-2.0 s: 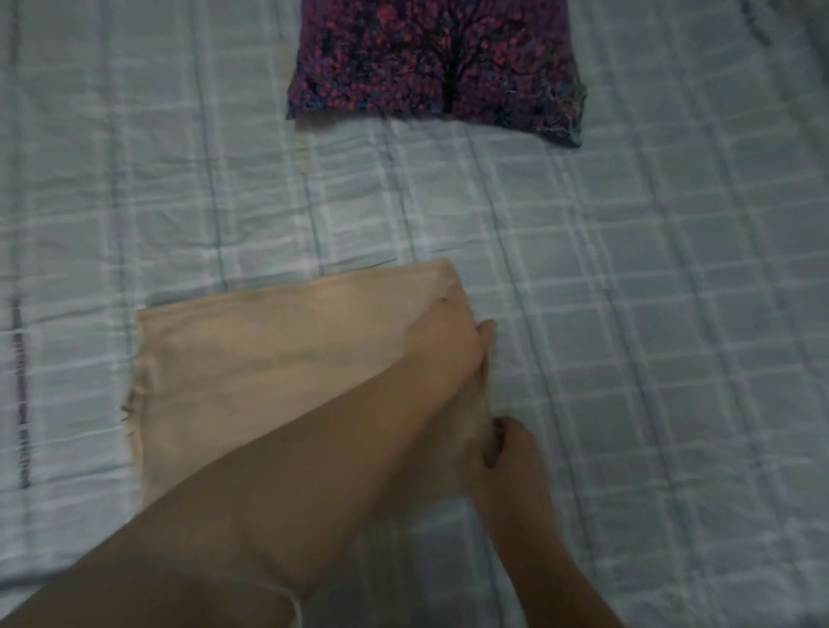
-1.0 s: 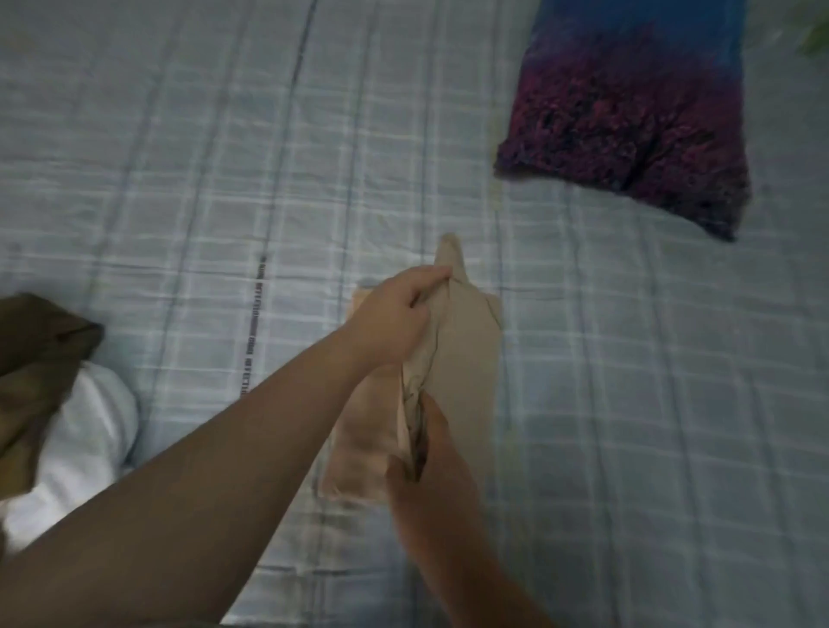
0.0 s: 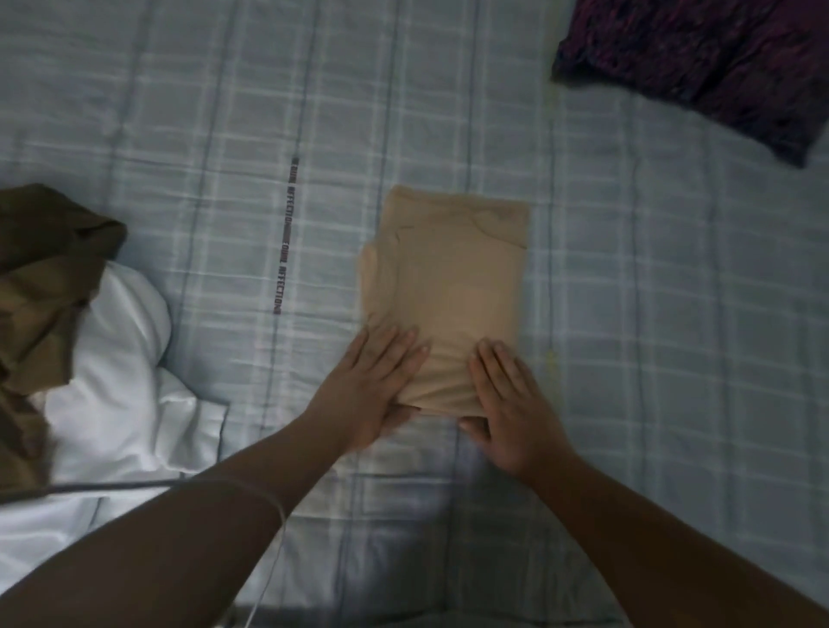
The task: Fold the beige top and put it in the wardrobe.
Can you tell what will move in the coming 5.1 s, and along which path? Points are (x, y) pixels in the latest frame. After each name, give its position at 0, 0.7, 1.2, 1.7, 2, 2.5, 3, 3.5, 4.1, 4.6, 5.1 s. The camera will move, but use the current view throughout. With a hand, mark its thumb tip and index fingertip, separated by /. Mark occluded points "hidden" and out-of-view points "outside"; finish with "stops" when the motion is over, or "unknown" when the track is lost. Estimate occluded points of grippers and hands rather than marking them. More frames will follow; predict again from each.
beige top: (448, 303) (464, 401) (484, 444) (482, 387) (482, 386) (481, 385) (474, 382) (474, 381) (597, 549) hidden hidden
left hand: (418, 406)/(421, 348) (408, 501)/(425, 444) (439, 513)/(440, 531) (425, 361)/(395, 346) (433, 379)/(380, 341) (404, 364)/(390, 342) (454, 385)/(442, 342) (438, 371)/(390, 376) (434, 534)/(400, 468) unknown
right hand: (464, 418)/(476, 357) (530, 501)/(511, 454) (554, 531)/(527, 495) (577, 333)/(549, 352) (544, 379)/(543, 387) (562, 389)/(567, 377) (494, 390)/(510, 348) (533, 379)/(543, 398) (714, 486)/(640, 421) unknown

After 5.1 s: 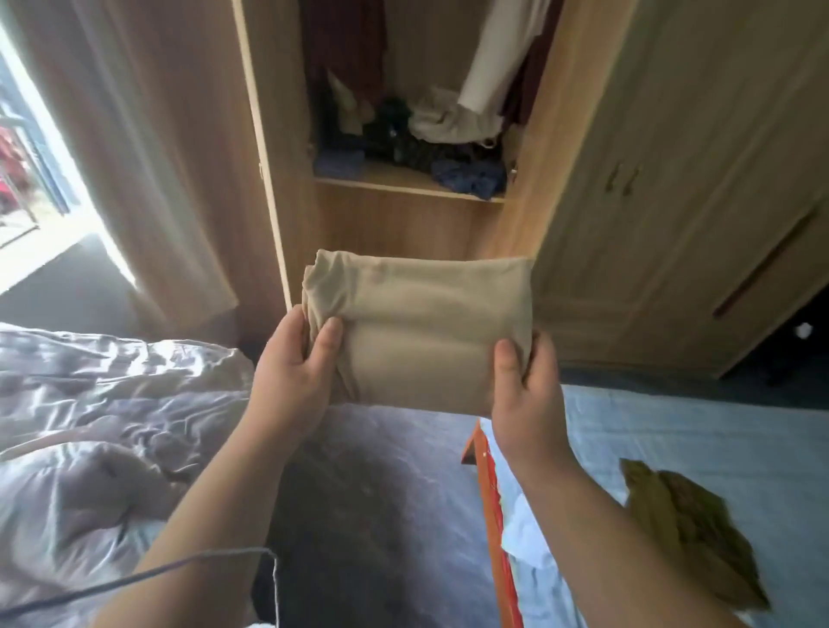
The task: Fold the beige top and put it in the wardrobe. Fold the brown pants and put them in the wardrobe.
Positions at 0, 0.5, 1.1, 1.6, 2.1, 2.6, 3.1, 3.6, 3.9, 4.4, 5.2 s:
beige top: (421, 331) (392, 266) (445, 202) (400, 161) (415, 164) (411, 170) (409, 178) (410, 176) (409, 176) (409, 176) hidden
left hand: (335, 322)/(332, 332) (329, 255)/(333, 262) (409, 182)/(402, 199) (370, 140)/(369, 151) (394, 142)/(394, 146) (394, 151)/(391, 160) (407, 169)/(402, 166) (409, 163)/(403, 164) (414, 157)/(410, 157) (443, 215)/(452, 212) (639, 420)/(665, 424)
right hand: (501, 341)/(502, 331) (452, 260)/(452, 252) (492, 190)/(485, 193) (429, 156)/(430, 161) (439, 159)/(440, 162) (431, 159)/(433, 166) (414, 169)/(419, 170) (416, 169)/(420, 173) (428, 169)/(431, 163) (459, 223)/(473, 219) (639, 475)/(691, 497)

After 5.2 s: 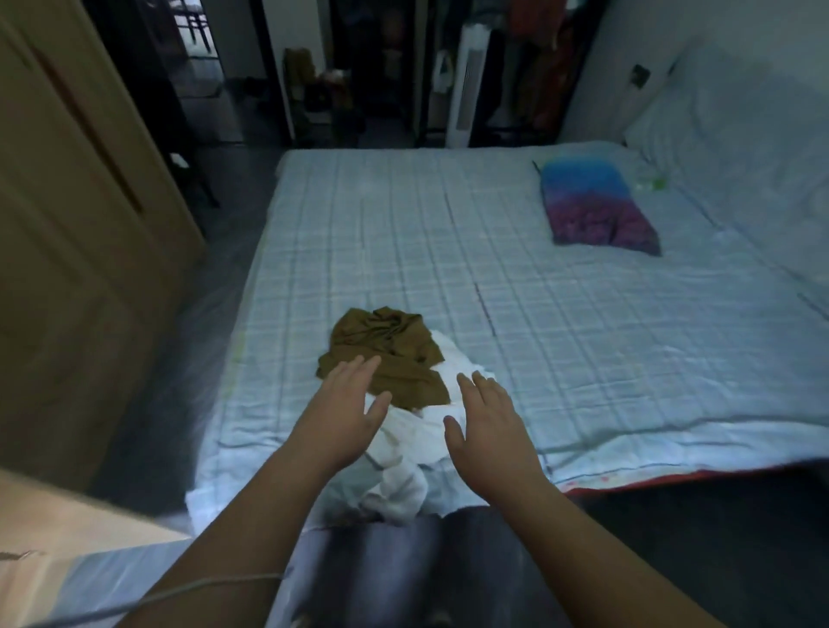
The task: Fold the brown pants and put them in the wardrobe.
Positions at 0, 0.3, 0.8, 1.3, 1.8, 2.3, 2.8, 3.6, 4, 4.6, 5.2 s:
brown pants: (386, 355) (386, 355) (386, 355) (394, 375) (394, 369) (408, 323) (458, 297) (587, 223) (653, 185) (691, 139) (655, 150)
left hand: (387, 393)/(375, 359) (395, 373)/(380, 349) (373, 317)/(362, 311) (379, 321)/(377, 315) (377, 303)/(379, 276) (403, 256)/(420, 242) (483, 205)/(481, 208) outside outside outside outside
right hand: (449, 416)/(462, 373) (458, 378)/(469, 346) (426, 320)/(431, 308) (402, 311)/(405, 312) (405, 298)/(402, 301) (439, 261)/(416, 248) (526, 278)/(518, 271) (735, 111)/(737, 95) outside outside outside

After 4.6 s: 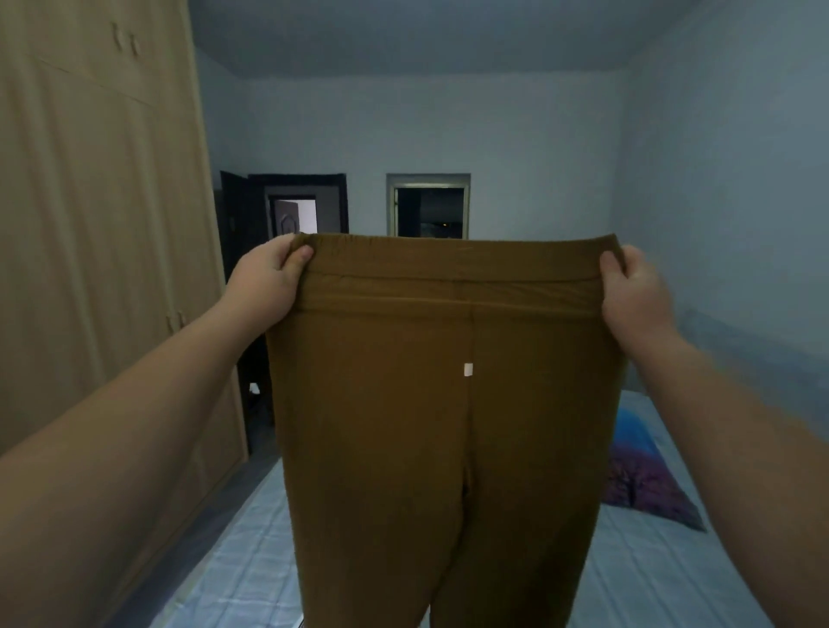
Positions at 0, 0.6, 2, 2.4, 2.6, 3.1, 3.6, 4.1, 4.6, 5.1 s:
brown pants: (451, 434) (447, 437) (473, 470) (490, 509) (500, 526) (539, 563) (538, 550) (520, 531) (530, 505) (553, 483)
left hand: (310, 245)/(318, 256) (338, 267)/(349, 269) (370, 321)/(377, 320) (403, 363)/(402, 369) (430, 382)/(429, 389) (510, 418)/(519, 417) (516, 422)/(511, 403) (483, 396)/(492, 379) (479, 346)/(479, 332) (473, 286)/(478, 273)
right hand: (610, 251)/(594, 263) (559, 281)/(549, 279) (579, 346)/(566, 341) (569, 380)/(570, 380) (556, 390)/(556, 392) (535, 416)/(525, 414) (545, 449)/(527, 422) (536, 439)/(541, 366) (563, 365)/(561, 327) (581, 319)/(559, 292)

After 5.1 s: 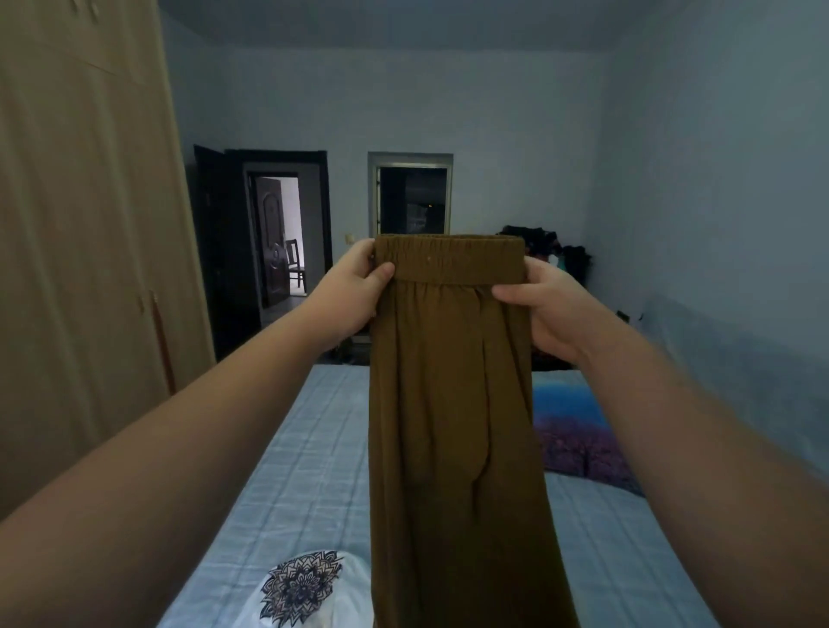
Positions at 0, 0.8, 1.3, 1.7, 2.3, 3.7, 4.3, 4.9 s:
brown pants: (456, 440) (506, 483) (468, 522) (469, 490) (455, 510) (445, 550) (445, 588) (448, 610)
left hand: (392, 262)/(400, 251) (393, 223)/(415, 207) (418, 322)/(431, 319) (439, 365)/(444, 362) (436, 433)/(430, 429) (433, 508)/(432, 498) (416, 619)/(409, 593) outside
right hand: (488, 294)/(474, 269) (545, 252)/(532, 204) (528, 359)/(512, 335) (504, 384)/(498, 376) (472, 444)/(473, 443) (453, 510)/(454, 498) outside/(462, 616) outside

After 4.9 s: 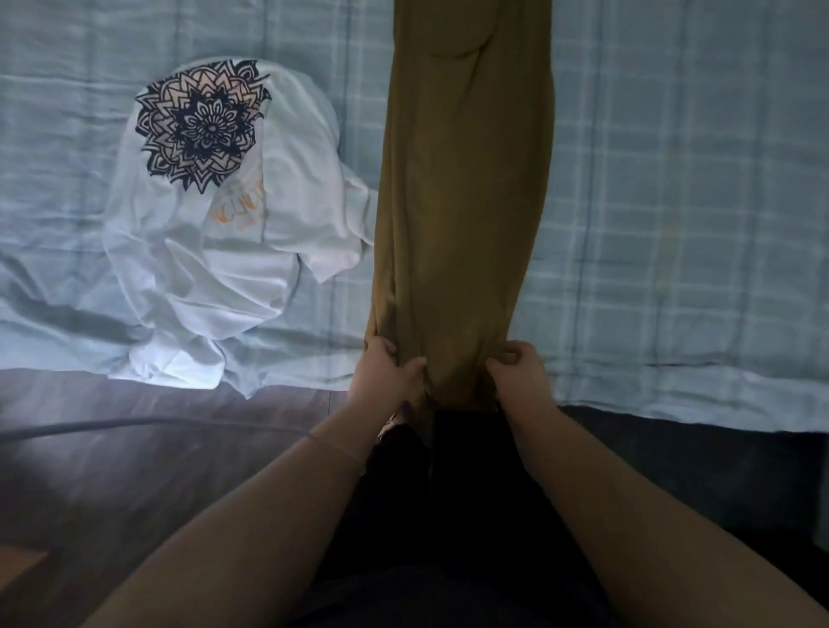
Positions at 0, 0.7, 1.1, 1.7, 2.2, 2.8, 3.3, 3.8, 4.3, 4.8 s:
brown pants: (464, 181) (462, 190) (465, 184) (458, 184) (460, 196) (464, 246) (514, 410) (637, 3) outside (471, 87)
left hand: (423, 359)/(395, 351) (404, 392)/(391, 387) (364, 365)/(382, 348) (381, 403)/(361, 380) (377, 402)/(385, 400) (368, 436)/(365, 432) (330, 614)/(374, 604) (477, 60)/(477, 58) outside outside
right hand: (488, 360)/(497, 348) (454, 393)/(457, 377) (467, 378)/(462, 366) (455, 396)/(475, 376) (450, 403)/(449, 396) (505, 458)/(530, 399) (690, 593)/(637, 586) outside outside outside

